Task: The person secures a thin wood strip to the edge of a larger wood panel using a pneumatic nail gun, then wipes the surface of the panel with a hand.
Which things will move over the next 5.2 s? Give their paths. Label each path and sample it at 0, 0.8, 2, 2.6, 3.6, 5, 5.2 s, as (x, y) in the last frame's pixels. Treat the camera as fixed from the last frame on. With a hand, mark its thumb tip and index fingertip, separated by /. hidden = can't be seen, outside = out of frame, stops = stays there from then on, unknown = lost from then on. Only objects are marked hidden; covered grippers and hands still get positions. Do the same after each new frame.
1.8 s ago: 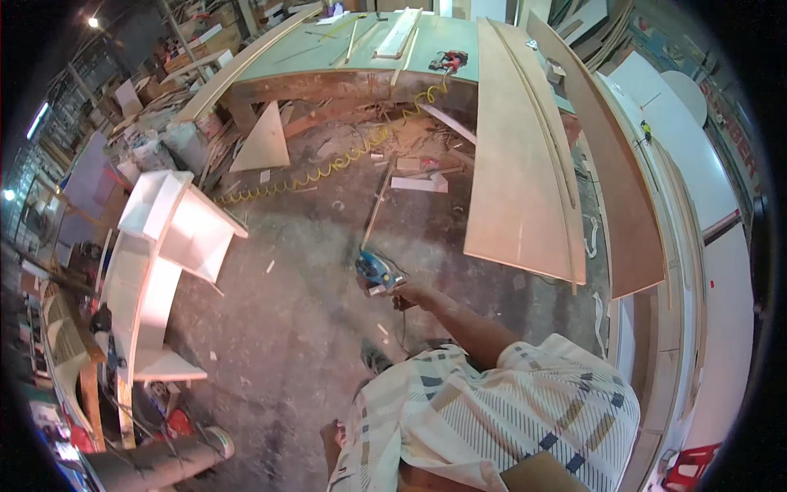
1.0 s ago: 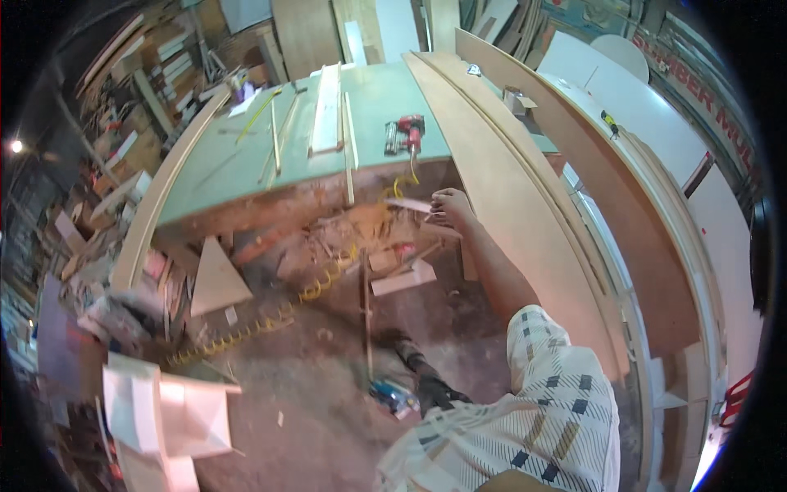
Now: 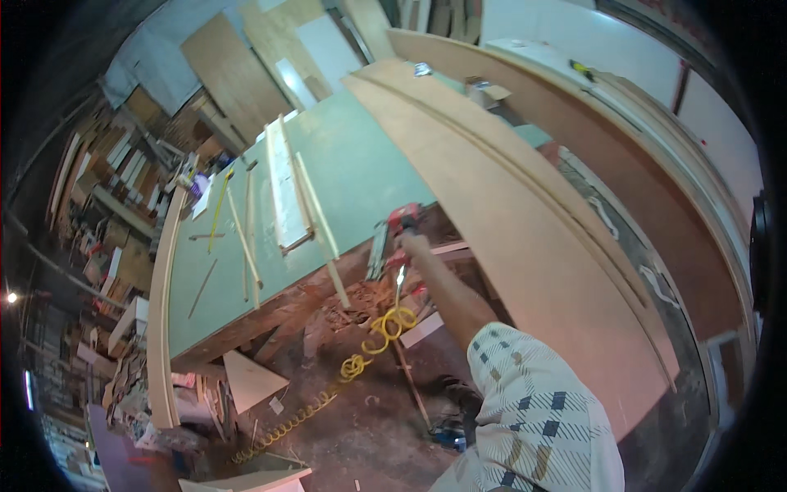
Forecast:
red pneumatic nail gun: (396, 235) (662, 487) hidden hidden (709, 186) (616, 30) (587, 26)
yellow coiled air hose: (359, 360) outside hidden (736, 365) (691, 296) (609, 142) (589, 133)
left hand: (398, 451)/(398, 452) outside unknown
right hand: (419, 229)/(420, 229) outside/(652, 481) unknown

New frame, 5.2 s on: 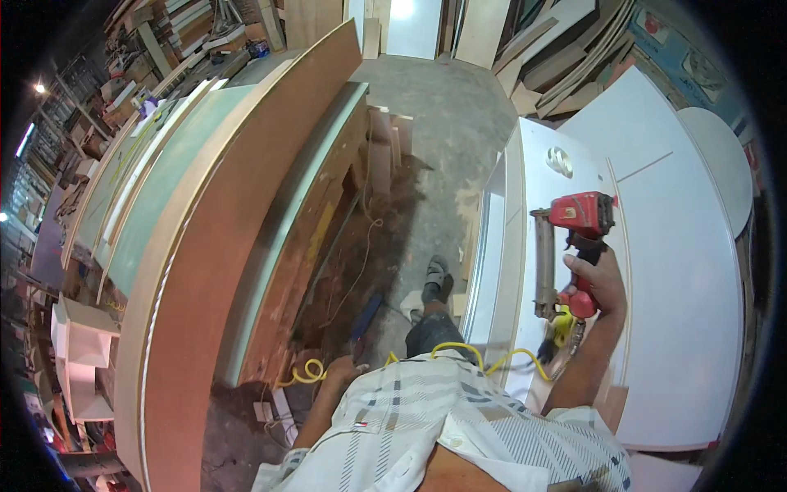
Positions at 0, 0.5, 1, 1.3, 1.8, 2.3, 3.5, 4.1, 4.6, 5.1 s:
red pneumatic nail gun: (573, 246) (512, 109) (434, 49) (435, 26) (432, 33) (427, 45) (424, 47) (424, 43) (404, 2) outside
yellow coiled air hose: (391, 359) (442, 252) (426, 117) (414, 93) (413, 69) (399, 54) (395, 56) (400, 62) (415, 40) (424, 27)
left hand: (368, 365)/(354, 360) (375, 292)/(365, 300) (350, 68)/(343, 73) (337, 38)/(325, 36) (346, 38)/(335, 36) (347, 37)/(339, 36) (351, 37)/(344, 36) (354, 33)/(346, 32) (353, 33)/(349, 34) (357, 31)/(353, 33)
right hand: (571, 256)/(575, 250) (505, 107)/(509, 108) (429, 50)/(433, 50) (430, 28)/(436, 29) (429, 34)/(432, 35) (425, 47)/(427, 49) (423, 49)/(425, 50) (424, 45)/(424, 45) (405, 4)/(405, 5) outside

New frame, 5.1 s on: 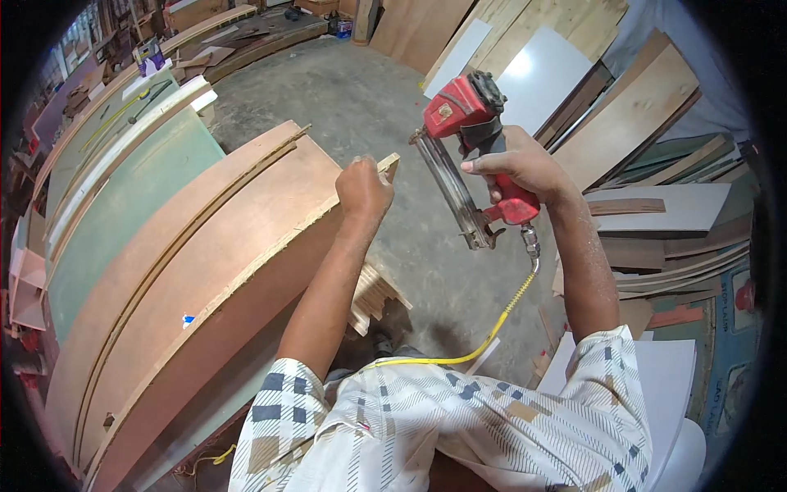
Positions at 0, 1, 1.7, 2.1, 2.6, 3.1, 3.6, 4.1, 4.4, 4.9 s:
red pneumatic nail gun: (471, 145) (441, 151) (432, 151) (428, 151) stops
yellow coiled air hose: (461, 359) (457, 360) (457, 362) (453, 360) (454, 363) (446, 364) (436, 368) stops
left hand: (382, 172)/(372, 172) (382, 175)/(375, 170) (390, 170)/(376, 170) (393, 169)/(376, 172) (385, 174)/(376, 172) (378, 174)/(374, 173) (308, 232)/(292, 231) (312, 229)/(300, 224) (349, 203)/(334, 200) (352, 197)/(336, 199)
right hand: (468, 166)/(479, 160) (441, 167)/(447, 156) (435, 172)/(440, 161) (435, 173)/(439, 163) (437, 170)/(447, 166) (434, 169)/(435, 161) (436, 168)/(443, 163) stops

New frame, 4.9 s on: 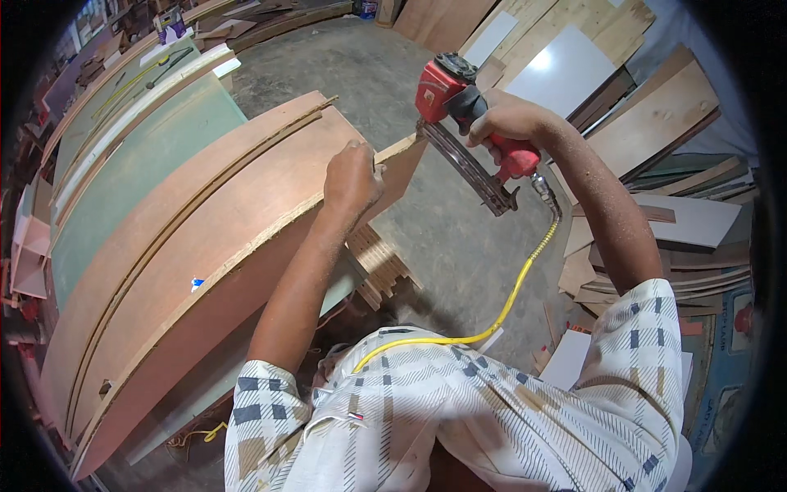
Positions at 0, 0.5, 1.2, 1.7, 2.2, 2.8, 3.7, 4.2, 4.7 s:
red pneumatic nail gun: (465, 121) (467, 119) (447, 126) (445, 128) (453, 122) (454, 123) (453, 128) (443, 126) (428, 134)
yellow coiled air hose: (465, 341) (469, 344) (466, 348) (461, 348) (469, 342) (469, 345) (442, 344) (440, 349) (437, 350)
left hand: (384, 163)/(367, 164) (380, 170)/(360, 167) (380, 163)/(364, 164) (380, 166)/(364, 165) (383, 164)/(368, 160) (381, 160)/(366, 158) (285, 229)/(268, 227) (292, 224)/(276, 217) (296, 219)/(279, 217)
right hand: (472, 138)/(479, 135) (474, 137)/(473, 126) (460, 147)/(453, 137) (461, 154)/(454, 144) (467, 149)/(457, 138) (468, 147)/(459, 137) (468, 146)/(459, 137) (459, 146)/(445, 136) (446, 158)/(434, 146)

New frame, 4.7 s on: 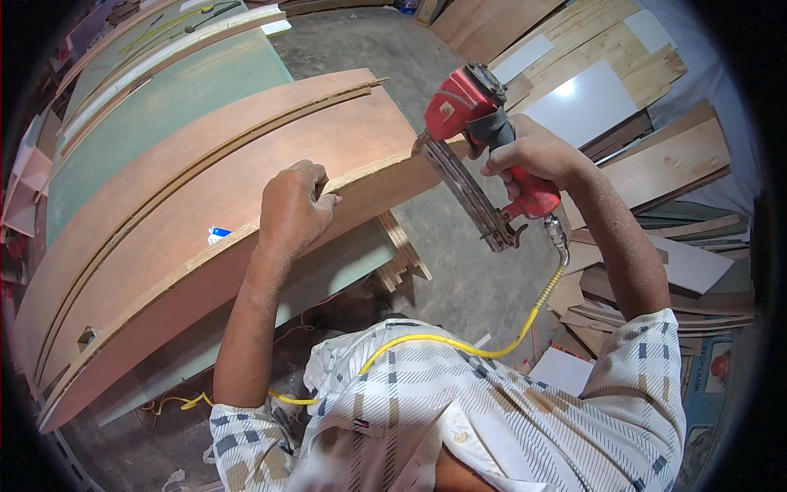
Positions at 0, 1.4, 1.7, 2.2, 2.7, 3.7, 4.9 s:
yellow coiled air hose: (453, 343) (417, 336) (415, 332) (424, 323) (436, 324) (430, 323) (433, 351)
left hand: (333, 196)/(316, 191) (271, 223)/(253, 215) (298, 205)/(275, 203) (374, 180)/(361, 176) (389, 172)/(378, 167) (385, 171)/(372, 165) (333, 186)/(312, 183)
right hand: (493, 169)/(481, 154) (495, 154)/(498, 153) (493, 151)/(494, 149) (498, 154)/(495, 144) (496, 161)/(485, 151) (493, 169)/(485, 157) (499, 163)/(487, 146)

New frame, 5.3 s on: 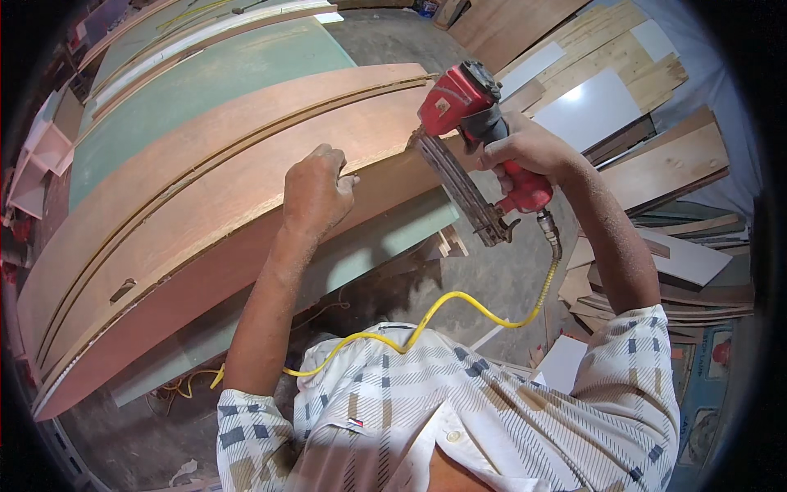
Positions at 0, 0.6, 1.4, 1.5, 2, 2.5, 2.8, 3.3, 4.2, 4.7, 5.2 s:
red pneumatic nail gun: (472, 139) (476, 140) (482, 136) (486, 136) (469, 130) (473, 131) (473, 129) (469, 124) (481, 122) stops
yellow coiled air hose: (424, 320) (424, 322) (431, 321) (429, 326) (431, 344) (434, 343) (434, 343) (427, 342) (413, 343) (420, 337) (418, 332)
left hand: (353, 177)/(338, 173) (356, 174)/(341, 168) (354, 174)/(340, 163) (335, 181)/(320, 171) (324, 181)/(309, 175) (329, 176)/(313, 171) (330, 174)/(315, 167) (331, 175)/(316, 167) (267, 201)/(250, 193) (311, 176)/(299, 168) (317, 173)/(305, 164)
right hand: (487, 160)/(489, 154) (489, 162)/(486, 152) (494, 156)/(495, 152) (497, 154)/(497, 150) (491, 159)/(490, 147) (491, 161)/(488, 151) (494, 157)/(493, 146) (492, 160)/(487, 145) (496, 141)/(486, 129) (497, 144)/(483, 127) (497, 149)/(496, 139)

